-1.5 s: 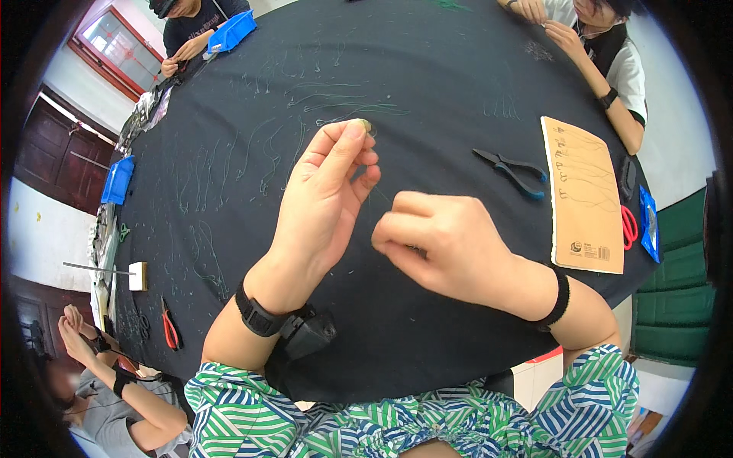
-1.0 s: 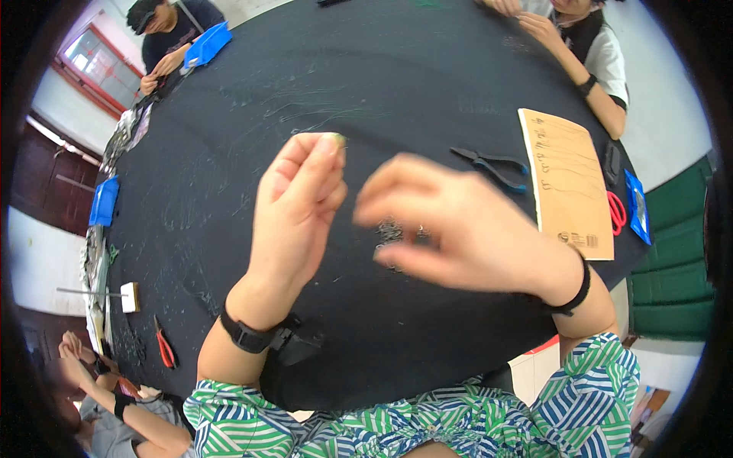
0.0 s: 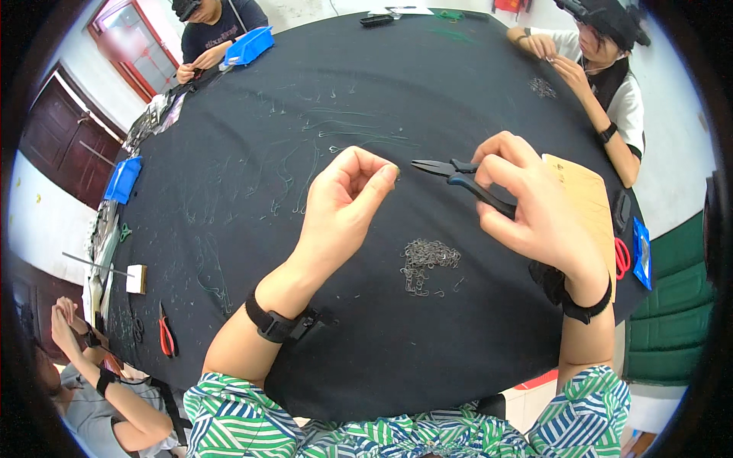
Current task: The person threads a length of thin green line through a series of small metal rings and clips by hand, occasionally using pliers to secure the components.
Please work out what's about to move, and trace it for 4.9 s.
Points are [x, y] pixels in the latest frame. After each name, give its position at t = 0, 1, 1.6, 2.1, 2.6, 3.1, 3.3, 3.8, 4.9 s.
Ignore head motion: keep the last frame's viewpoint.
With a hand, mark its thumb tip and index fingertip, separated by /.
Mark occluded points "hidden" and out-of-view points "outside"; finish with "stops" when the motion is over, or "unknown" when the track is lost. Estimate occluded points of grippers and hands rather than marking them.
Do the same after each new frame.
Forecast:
black and blue pliers: [464, 175] [485, 158] [608, 118] [511, 180] [499, 194] hidden hidden hidden hidden
green line with metal hook: [399, 173] [412, 153] [408, 128] [419, 158] [442, 165] [433, 199] stops
left hand: [392, 170]/[390, 176] [389, 168]/[381, 173] [369, 143]/[365, 150] [368, 149]/[369, 154] [409, 190]/[410, 181] [418, 205]/[419, 194] [420, 207]/[420, 198] stops
right hand: [488, 207]/[498, 185] [510, 191]/[521, 172] [612, 136]/[620, 138] [520, 197]/[534, 189] [510, 198]/[517, 183] [443, 204]/[442, 202] [444, 205]/[447, 209] [445, 204]/[447, 210] [450, 206]/[454, 194]

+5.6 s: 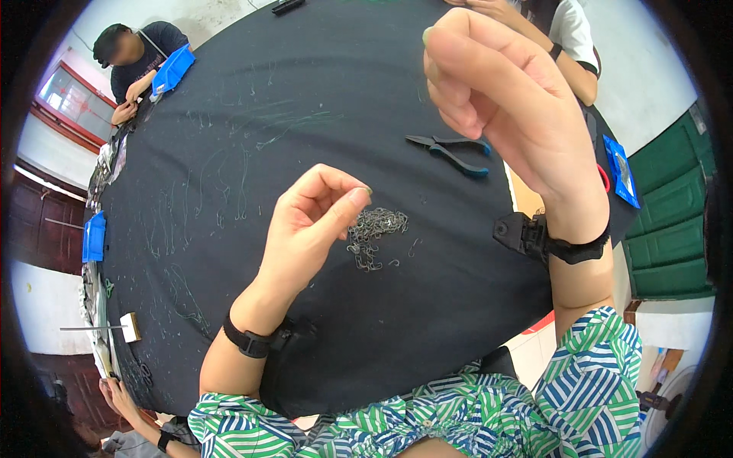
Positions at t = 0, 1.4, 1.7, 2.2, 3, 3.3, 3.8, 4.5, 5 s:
green line with metal hook: [395, 120] [352, 183] [351, 175] [349, 175] [344, 174] [346, 179] [348, 163] [365, 97] [406, 70]
left hand: [361, 193]/[360, 193] [343, 195]/[343, 190] [339, 191]/[338, 185] [340, 189]/[337, 182] [332, 180]/[318, 172] [335, 187]/[319, 172] [342, 183]/[357, 177] [304, 157]/[315, 157] [313, 160]/[314, 154]
right hand: [435, 31]/[435, 70] [356, 188]/[344, 158] [367, 178]/[373, 166] [370, 176]/[368, 170] [367, 176]/[364, 150] [374, 178]/[367, 169] [354, 154]/[346, 152] [435, 43]/[418, 42] [413, 54]/[394, 51]

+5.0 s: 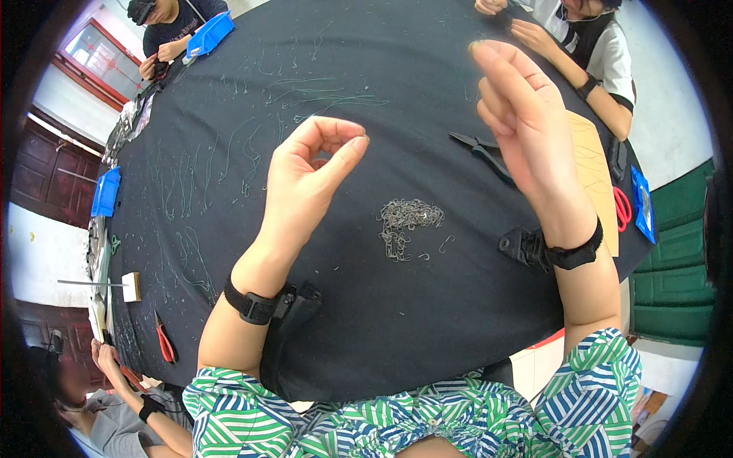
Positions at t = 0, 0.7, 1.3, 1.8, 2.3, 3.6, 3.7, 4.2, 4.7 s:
green line with metal hook: [473, 66] [468, 82] [442, 137] [415, 75] [334, 46] [159, 137] [157, 104] [209, 124] hidden
left hand: [361, 139]/[362, 133] [410, 185]/[416, 171] [401, 173]/[400, 170] [343, 105]/[336, 108] [321, 33]/[312, 28] [154, 124]/[149, 128] [155, 97]/[149, 102] [206, 118]/[204, 116] [321, 221]/[316, 191]
right hand: [484, 53]/[463, 46] [482, 62]/[456, 52] [501, 51]/[477, 45] [485, 57]/[491, 73] [439, 81]/[431, 93] [430, 252]/[415, 230] [422, 240]/[408, 223] [437, 219]/[431, 205] [498, 109]/[497, 103]

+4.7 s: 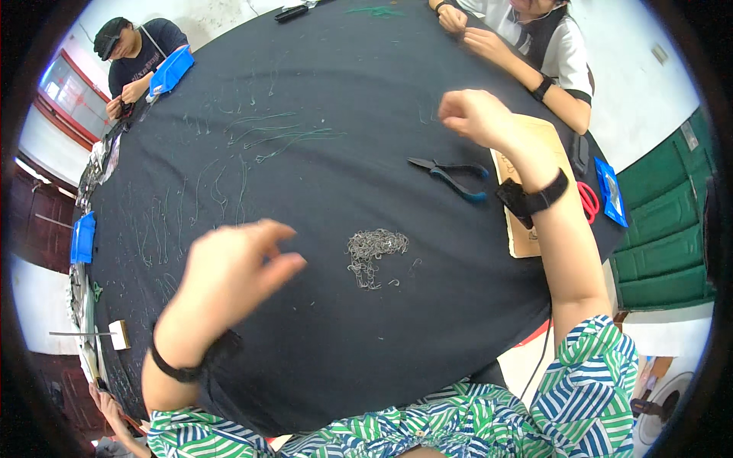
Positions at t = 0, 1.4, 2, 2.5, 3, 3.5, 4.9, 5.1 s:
thin green line: hidden [331, 280] [380, 213] [372, 224] [337, 251] [337, 253] [352, 208] [352, 209]
small metal hook: [415, 267] [415, 267] [415, 267] [415, 267] [415, 267] [410, 267] [355, 210] [354, 210]
left hand: [286, 264]/[277, 235] [292, 331]/[345, 340] [347, 253]/[341, 221] [364, 223]/[365, 228] [341, 202]/[346, 208] [342, 202]/[350, 207] [347, 210]/[352, 218] [347, 212]/[351, 217]
right hand: [448, 125]/[446, 119] [383, 273]/[378, 266] [396, 207]/[398, 209] [384, 222]/[395, 215] [415, 257]/[414, 253] [423, 252]/[422, 248] [371, 211]/[375, 201] [371, 208]/[375, 199]

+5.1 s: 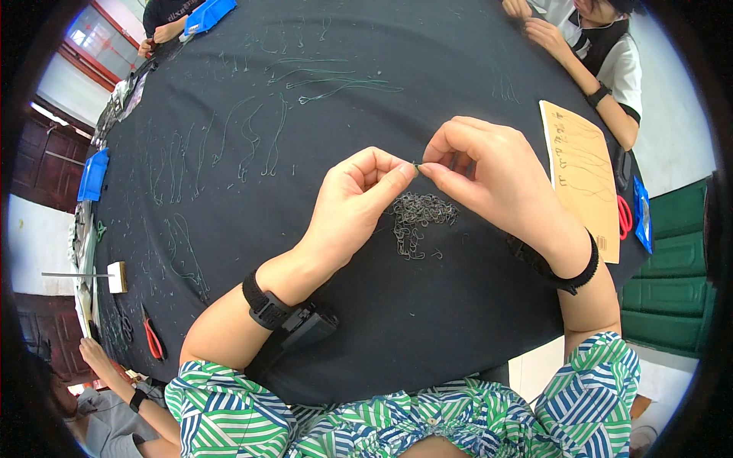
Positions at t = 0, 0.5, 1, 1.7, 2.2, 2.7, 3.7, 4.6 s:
thin green line: [415, 166] [419, 175] [417, 171] [416, 176] [417, 180] [414, 173] [414, 176] [397, 161]
small metal hook: [418, 167] [422, 175] [421, 171] [419, 176] [417, 180] [414, 173] [414, 177] [393, 148]
left hand: [408, 168]/[410, 174] [414, 174]/[415, 182] [406, 169]/[415, 181] [410, 173]/[416, 186] [411, 177]/[412, 188] [405, 172]/[409, 182] [405, 176]/[401, 186] [382, 147]/[385, 156]
right hand: [436, 169]/[441, 160] [438, 176]/[442, 168] [438, 175]/[443, 168] [435, 180]/[439, 174] [431, 194]/[427, 172] [430, 176]/[433, 168] [434, 179]/[434, 168] [412, 207]/[416, 217]

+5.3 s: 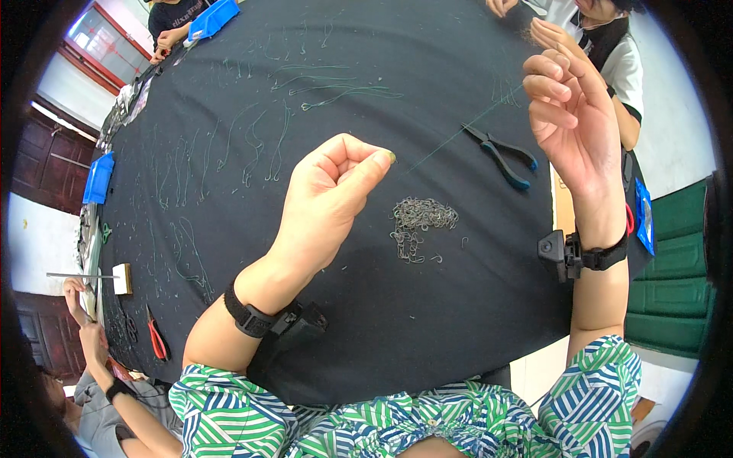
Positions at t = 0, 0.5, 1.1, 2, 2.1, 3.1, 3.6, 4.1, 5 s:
thin green line: [456, 135] [433, 161] [426, 174] [422, 178] [422, 178] [429, 175] [427, 178] [426, 180] [413, 184]
small metal hook: [393, 157] [409, 169] [422, 180] [419, 179] [419, 179] [425, 184] [424, 181] [423, 181] [414, 179]
left hand: [384, 156]/[387, 163] [400, 171]/[400, 174] [413, 183]/[414, 182] [413, 186]/[414, 185] [413, 186]/[414, 185] [412, 188]/[418, 186] [414, 187]/[417, 184] [413, 187]/[416, 186] [405, 181]/[405, 183]
right hand: [562, 56]/[556, 65] [481, 119]/[464, 100] [442, 165]/[443, 156] [437, 178]/[438, 166] [436, 178]/[437, 167] [444, 166]/[452, 162] [442, 175]/[449, 171] [442, 181]/[448, 176] [421, 190]/[416, 194]

